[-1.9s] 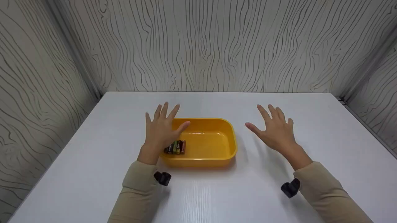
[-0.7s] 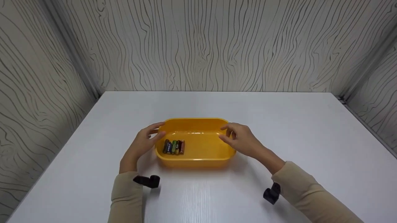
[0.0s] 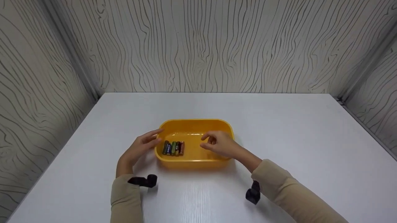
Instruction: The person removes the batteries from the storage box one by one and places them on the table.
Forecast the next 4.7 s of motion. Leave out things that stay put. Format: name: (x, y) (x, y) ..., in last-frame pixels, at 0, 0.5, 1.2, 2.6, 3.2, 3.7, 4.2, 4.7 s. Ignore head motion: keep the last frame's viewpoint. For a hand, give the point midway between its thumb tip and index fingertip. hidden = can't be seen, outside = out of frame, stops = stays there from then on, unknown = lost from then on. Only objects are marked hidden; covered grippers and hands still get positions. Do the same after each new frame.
red battery: (182, 149) (182, 149) (182, 149) (183, 146) (186, 144) (196, 141) (209, 138) (224, 135)
right hand: (206, 149) (197, 155) (189, 154) (186, 153) (190, 150) (199, 147) (213, 145) (228, 142)

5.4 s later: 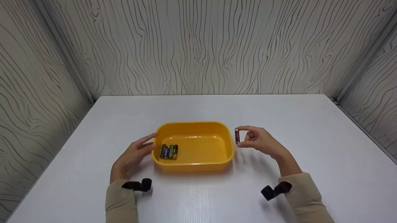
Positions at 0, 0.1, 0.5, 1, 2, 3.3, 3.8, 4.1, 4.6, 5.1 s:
red battery: (237, 136) (238, 137) (242, 140) (245, 146) (247, 148) stops
right hand: (240, 143) (242, 144) (246, 147) (249, 151) (250, 154) (250, 154) (248, 149) (246, 146) (236, 143) (225, 144)

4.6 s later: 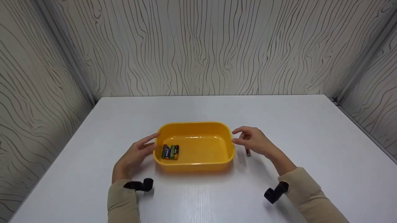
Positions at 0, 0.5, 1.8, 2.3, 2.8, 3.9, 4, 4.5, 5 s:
right hand: (237, 143) (226, 144) (198, 154) (190, 157) (183, 157) (179, 159) (179, 159) (180, 158) (178, 154)

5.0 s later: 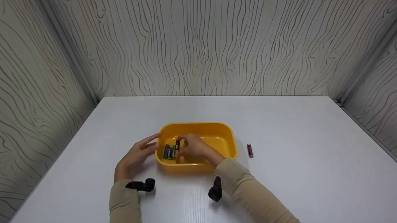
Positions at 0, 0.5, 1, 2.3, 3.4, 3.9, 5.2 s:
black and gold battery: (177, 147) (179, 145) (184, 146) (207, 143) (229, 139) (236, 138) (253, 143)
right hand: (180, 154) (182, 151) (187, 152) (210, 149) (232, 145) (238, 144) (255, 149)

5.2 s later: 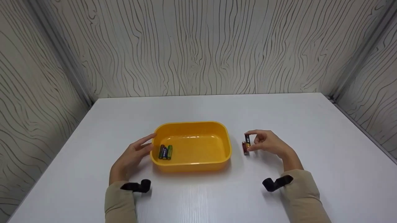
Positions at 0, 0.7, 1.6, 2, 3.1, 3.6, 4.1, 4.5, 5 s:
yellow plastic storage box: (191, 147) (191, 147) (191, 147) (191, 147) (191, 147) (200, 147) stops
right hand: (250, 147) (253, 152) (252, 152) (252, 151) (245, 140) (241, 140) (228, 143) (212, 152) (197, 160)

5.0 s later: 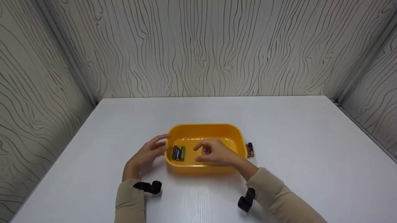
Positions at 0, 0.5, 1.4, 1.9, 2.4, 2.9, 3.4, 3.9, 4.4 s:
green battery: (183, 154) (183, 154) (183, 154) (186, 151) (185, 151) (184, 150) (183, 148) (184, 144) (186, 145)
right hand: (199, 161) (193, 161) (187, 157) (186, 159) (186, 160) (186, 160) (185, 157) (186, 153) (188, 153)

